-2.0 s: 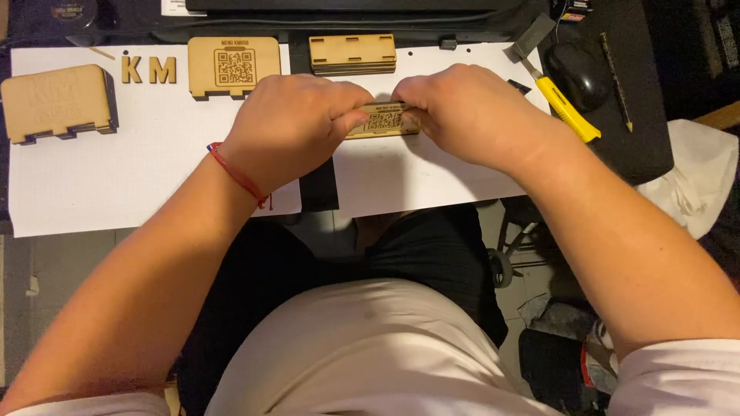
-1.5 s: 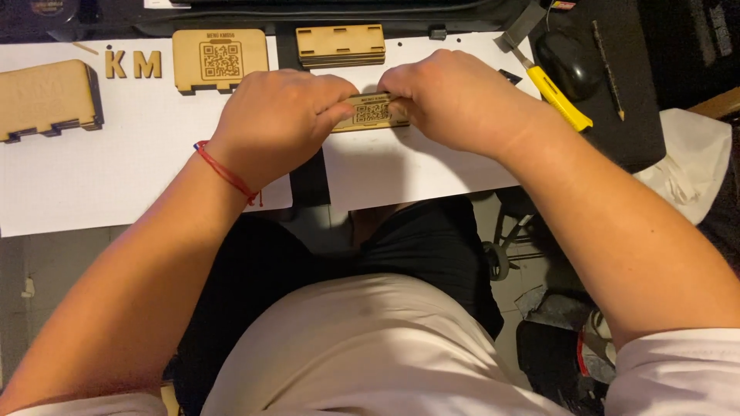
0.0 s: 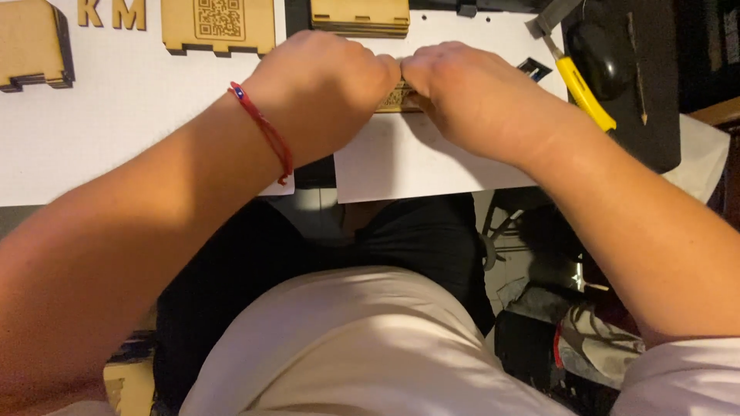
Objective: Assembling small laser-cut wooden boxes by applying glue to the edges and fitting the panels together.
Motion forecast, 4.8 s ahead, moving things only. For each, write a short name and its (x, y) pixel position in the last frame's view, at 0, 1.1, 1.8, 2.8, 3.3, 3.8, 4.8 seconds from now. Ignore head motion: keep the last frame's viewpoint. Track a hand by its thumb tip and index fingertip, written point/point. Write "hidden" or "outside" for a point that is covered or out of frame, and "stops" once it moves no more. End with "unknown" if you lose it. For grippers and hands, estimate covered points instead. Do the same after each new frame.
wooden QR-code panel with slotted base: (395, 97) (397, 96) (403, 92) (450, 120) (450, 241) (388, 213) (431, 243)
long wooden stick with cross-shaped end: hidden hidden (574, 122) (574, 122) (574, 122) (554, 108) (702, 101)
left hand: (346, 86)/(365, 91) (345, 89)/(361, 96) (386, 83)/(346, 96) (413, 120)/(388, 208) (460, 342)/(481, 158) (392, 277)/(395, 134) (426, 291)/(448, 166)
right hand: (428, 97)/(429, 108) (427, 95)/(436, 102) (458, 125)/(465, 105) (472, 150)/(449, 104) (487, 223)/(428, 192) (573, 128)/(569, 115) (589, 113)/(612, 128)

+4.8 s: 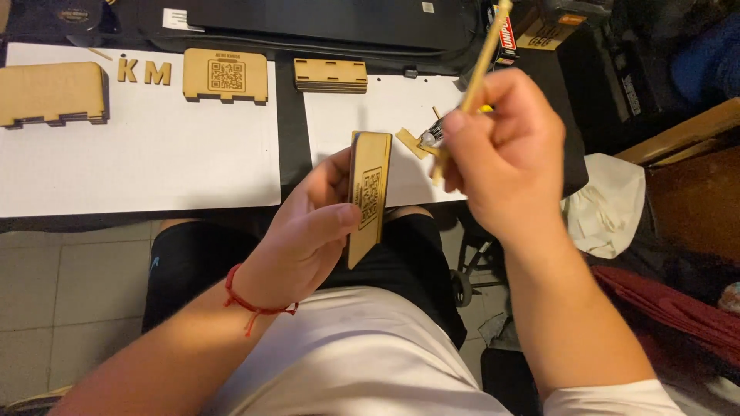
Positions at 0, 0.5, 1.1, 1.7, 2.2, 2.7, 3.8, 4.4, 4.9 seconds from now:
wooden QR-code panel with slotted base: (369, 196) (372, 195) (367, 192) (360, 177) (342, 160) (354, 168) (345, 155) (358, 169) (360, 171)
long wooden stick with cross-shaped end: (472, 90) (421, 86) (403, 124) (388, 168) (449, 171) (470, 174) (488, 234) (487, 210) (487, 145)
left hand: (360, 210)/(381, 156) (374, 215)/(384, 153) (370, 213)/(383, 151) (358, 197)/(375, 139) (322, 165)/(377, 138) (319, 168)/(383, 154) (324, 170)/(379, 126) (340, 191)/(386, 130) (343, 186)/(394, 132)
right hand: (447, 111)/(462, 119) (406, 100)/(426, 121) (391, 139)/(413, 156) (379, 185)/(397, 200) (436, 186)/(454, 190) (463, 191)/(461, 198) (438, 226)/(460, 219) (430, 198)/(449, 196) (433, 130)/(452, 128)

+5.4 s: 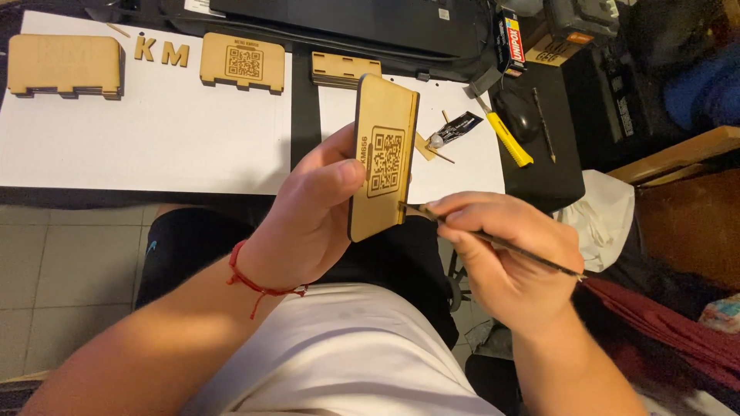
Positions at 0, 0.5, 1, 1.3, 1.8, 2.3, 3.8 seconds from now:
wooden QR-code panel with slotted base: (383, 158) (386, 167) (378, 174) (359, 165) (368, 163) (376, 179) (569, 187)
long wooden stick with cross-shaped end: (495, 239) (512, 156) (605, 151) (552, 123) (473, 153) (464, 160) (464, 160)
left hand: (364, 170)/(412, 127) (366, 168)/(423, 154) (342, 175)/(406, 149) (333, 171)/(375, 140) (333, 163)/(391, 136) (335, 162)/(405, 169) (504, 250)/(560, 81)
right hand: (446, 227)/(450, 225) (466, 135)/(472, 144) (547, 124)/(572, 121) (529, 132)/(530, 131) (476, 156)/(475, 149) (472, 172)/(480, 117) (548, 278)/(716, 111)

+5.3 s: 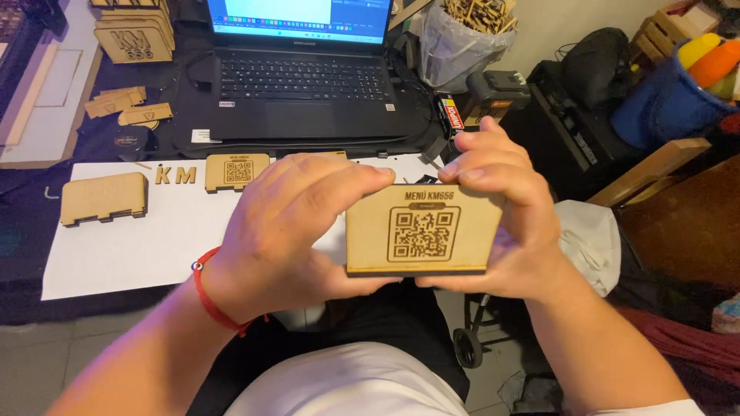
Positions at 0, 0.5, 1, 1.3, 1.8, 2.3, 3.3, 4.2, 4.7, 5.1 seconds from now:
wooden QR-code panel with slotted base: (421, 229) (393, 248) (366, 246) (366, 213) (354, 193) (329, 194) stops
tabbed wooden panel engraved KM 656: (103, 196) (103, 196) (103, 196) (103, 196) (103, 196) (103, 196) (104, 197) (98, 189) (189, 219) (323, 253)
left hand: (406, 268)/(381, 178) (359, 239)/(354, 221) (338, 213)/(348, 192) (362, 271)/(337, 165) (333, 192)/(333, 186) (304, 183)/(311, 186) (114, 228)/(102, 173) (104, 220)/(100, 162) (206, 254)/(200, 194) (330, 281)/(339, 229)
right hand: (425, 281)/(471, 183) (488, 195)/(385, 176) (382, 230)/(357, 219) (383, 214)/(375, 193) (357, 215)/(366, 183) (388, 278)/(377, 268) (372, 295)/(359, 288) (425, 197)/(415, 185) (415, 195)/(406, 190) (418, 196)/(405, 188)

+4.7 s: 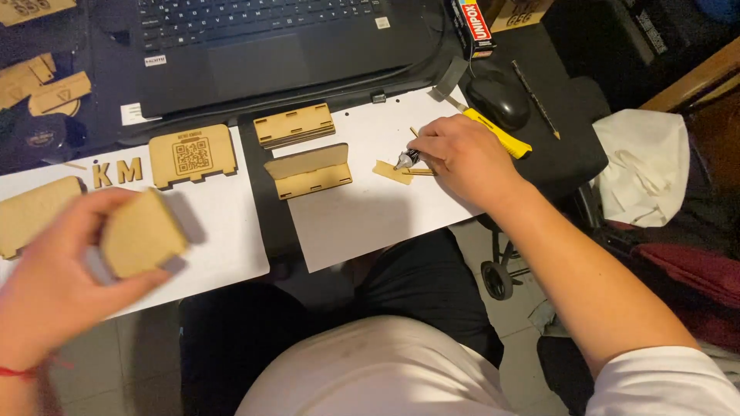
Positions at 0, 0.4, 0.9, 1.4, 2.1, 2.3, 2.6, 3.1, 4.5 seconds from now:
tabbed wooden panel engraved KM 656: (136, 235) (309, 254) (335, 247) (359, 175) (458, 113) (458, 114) (459, 114) (454, 108) (393, 137)
small black glue tube: (416, 154) (417, 151) (416, 151) (420, 149) (424, 149) (424, 150) (425, 149) (430, 143) (430, 143)
left hand: (165, 278)/(137, 203) (322, 295)/(325, 223) (346, 287)/(355, 214) (365, 203)/(376, 135) (463, 138)/(432, 145) (454, 142)/(428, 150) (453, 140)/(424, 144) (449, 127)/(483, 122) (391, 156)/(402, 153)
right hand: (424, 152)/(412, 147) (429, 152)/(411, 143) (429, 152)/(410, 142) (438, 144)/(416, 142) (432, 181)/(431, 170) (430, 183)/(426, 175) (431, 186)/(423, 179) (428, 192)/(414, 175) (414, 179)/(409, 174)

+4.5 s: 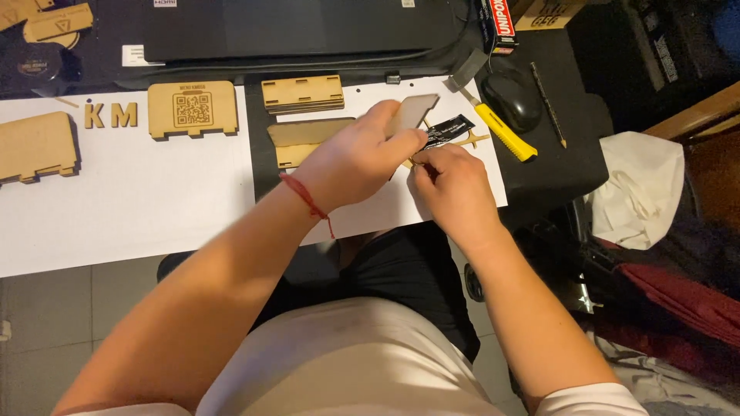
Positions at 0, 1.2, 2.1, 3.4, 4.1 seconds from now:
tabbed wooden panel engraved KM 656: (407, 119) (467, 75) (469, 81) (318, 253) (335, 261)
short thin wooden glue applicator: (413, 162) (410, 151) (415, 153) (370, 336) (358, 350)
left hand: (401, 139)/(413, 137) (431, 109)/(460, 102) (470, 101)/(452, 118) (276, 220)/(313, 223) (297, 219)/(329, 224)
right hand: (419, 168)/(414, 162) (426, 163)/(417, 152) (429, 163)/(421, 155) (418, 305)/(408, 278) (400, 321)/(389, 299)

